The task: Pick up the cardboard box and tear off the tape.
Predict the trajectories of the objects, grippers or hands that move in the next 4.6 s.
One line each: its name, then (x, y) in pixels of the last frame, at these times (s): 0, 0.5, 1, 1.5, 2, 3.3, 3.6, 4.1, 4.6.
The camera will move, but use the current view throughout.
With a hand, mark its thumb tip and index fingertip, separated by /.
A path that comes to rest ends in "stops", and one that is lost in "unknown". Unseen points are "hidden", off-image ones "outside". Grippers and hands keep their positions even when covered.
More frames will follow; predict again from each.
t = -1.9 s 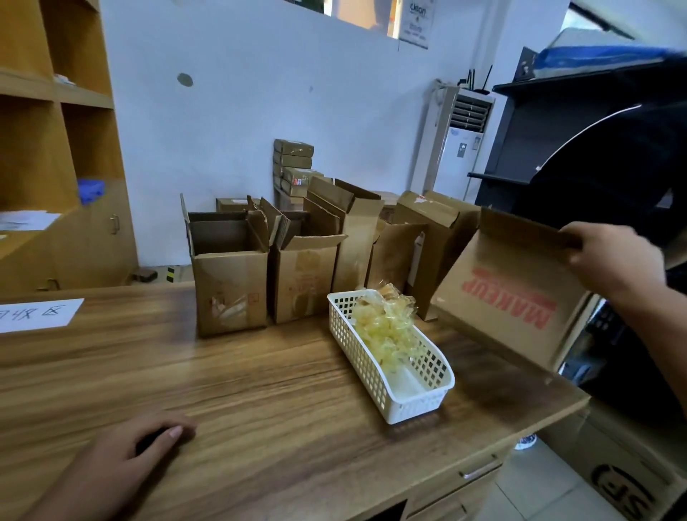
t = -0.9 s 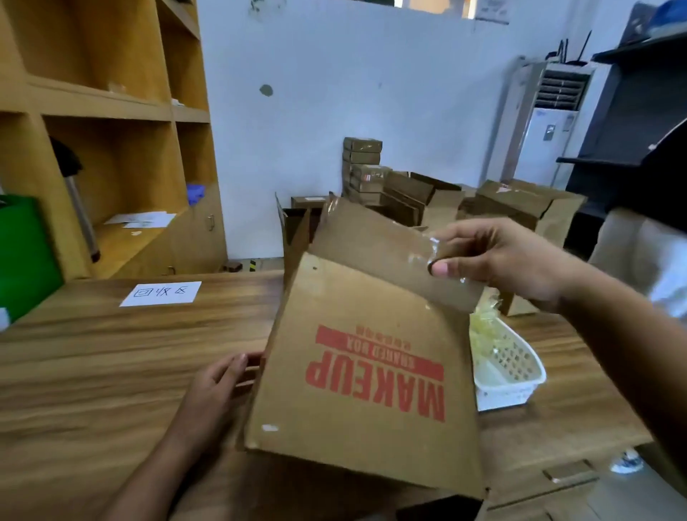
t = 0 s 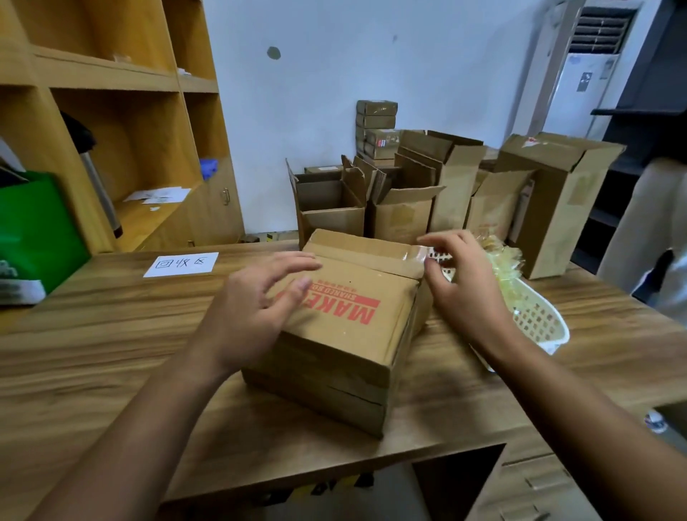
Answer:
cardboard box with red MAKEUP print: (335, 325) (349, 331) stops
left hand: (306, 276)/(318, 260) (393, 311)/(403, 290) stops
right hand: (426, 257)/(415, 240) (423, 359)/(411, 343) (426, 338)/(416, 316) (427, 329)/(416, 321) (432, 328)/(421, 316) stops

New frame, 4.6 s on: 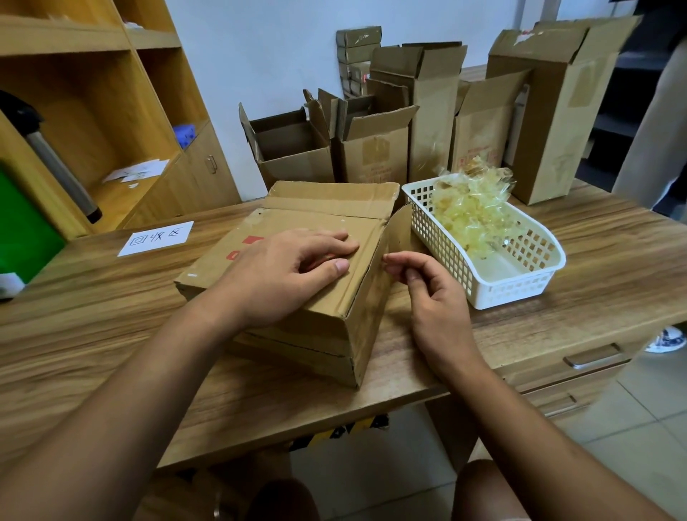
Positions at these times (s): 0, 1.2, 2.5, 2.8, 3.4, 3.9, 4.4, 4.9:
left hand: (346, 257)/(360, 237) (346, 258)/(361, 239) (346, 257)/(361, 238) (346, 258)/(360, 239) (347, 258)/(360, 239) (346, 258)/(360, 239) (349, 256)/(358, 239) (343, 283)/(346, 254)
right hand: (410, 271)/(390, 257) (410, 271)/(393, 256) (410, 271)/(392, 257) (407, 275)/(387, 264) (411, 276)/(389, 261) (408, 272)/(390, 258) (410, 272)/(392, 258) (404, 290)/(376, 273)

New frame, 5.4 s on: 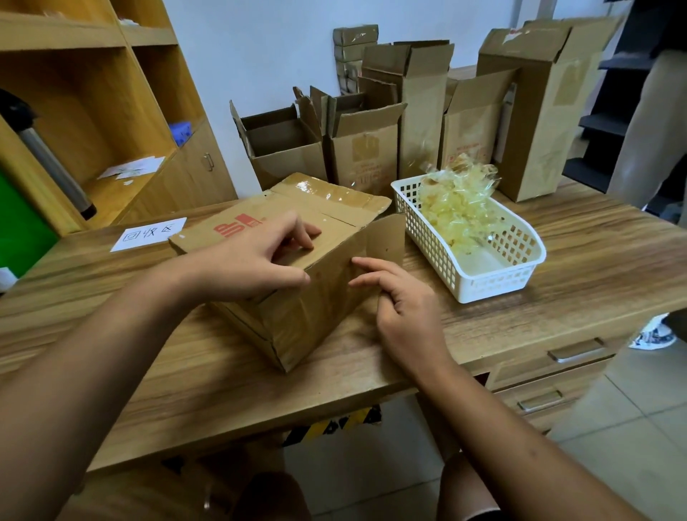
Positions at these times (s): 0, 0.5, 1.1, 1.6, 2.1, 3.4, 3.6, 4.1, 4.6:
right hand: (387, 294)/(353, 282) (381, 298)/(347, 284) (384, 294)/(350, 272) (382, 295)/(348, 273) (378, 300)/(344, 281) (369, 291)/(346, 270) (369, 295)/(344, 273) (370, 293)/(348, 274) (367, 292)/(349, 269)

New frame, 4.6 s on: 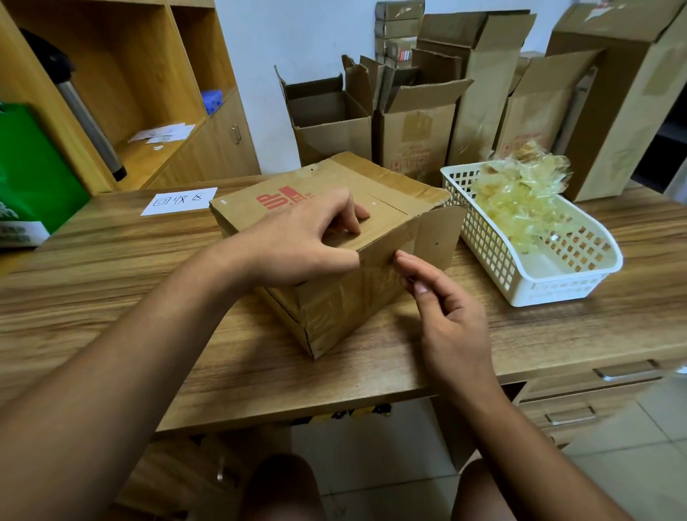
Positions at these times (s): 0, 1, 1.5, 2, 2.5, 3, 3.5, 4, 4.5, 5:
right hand: (416, 284)/(400, 257) (418, 282)/(401, 258) (416, 283)/(402, 257) (421, 283)/(405, 257) (417, 282)/(399, 260) (415, 280)/(400, 255) (413, 279)/(405, 252) (417, 272)/(401, 256) stops

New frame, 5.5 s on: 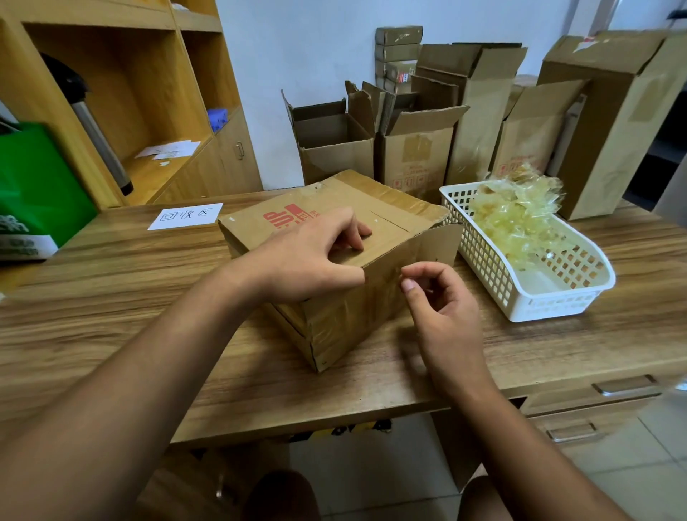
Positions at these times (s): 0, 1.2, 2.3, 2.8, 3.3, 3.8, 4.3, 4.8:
cardboard box with red MAKEUP print: (338, 265) (338, 265) (336, 264) (331, 261) (330, 264) (326, 270) (325, 275) (322, 276)
strip of clear packing tape: (370, 294) (370, 293) (387, 287) (384, 287) (376, 324) (383, 304) (376, 347) (376, 333)
left hand: (367, 275)/(366, 249) (367, 274)/(365, 248) (368, 273)/(367, 247) (373, 270)/(368, 244) (376, 270)/(369, 245) (383, 266)/(371, 249) (383, 271)/(375, 249) (389, 265)/(375, 248)
right hand: (407, 280)/(406, 269) (402, 285)/(409, 265) (398, 290)/(398, 288) (392, 282)/(397, 290) (376, 339)/(385, 355) (403, 301)/(423, 301) (403, 357)/(410, 345) (365, 339)/(377, 302)

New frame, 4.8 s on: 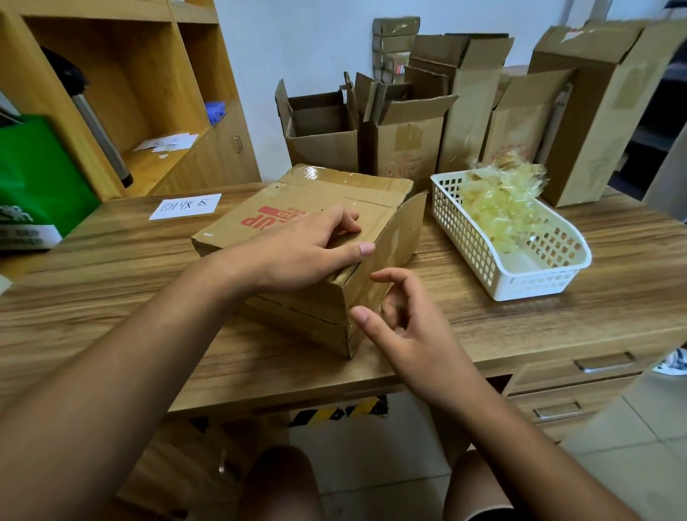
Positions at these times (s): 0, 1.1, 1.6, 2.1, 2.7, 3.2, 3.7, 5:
cardboard box with red MAKEUP print: (315, 256) (300, 260) (308, 265) (305, 263) (303, 267) (294, 264) (297, 260) (290, 268)
strip of clear packing tape: (365, 306) (400, 292) (395, 296) (362, 304) (364, 292) (353, 301) (374, 292) (368, 325)
left hand: (376, 243)/(366, 230) (361, 288)/(365, 213) (365, 268)/(367, 213) (373, 261)/(361, 209) (342, 267)/(355, 215) (349, 253)/(345, 208) (327, 245)/(336, 214) (355, 286)/(364, 228)
right hand: (354, 311)/(366, 279) (404, 293)/(429, 310) (409, 308)/(418, 327) (373, 326)/(389, 325) (370, 310)/(371, 306) (352, 313)/(380, 308) (390, 287)/(401, 293) (374, 340)/(382, 342)

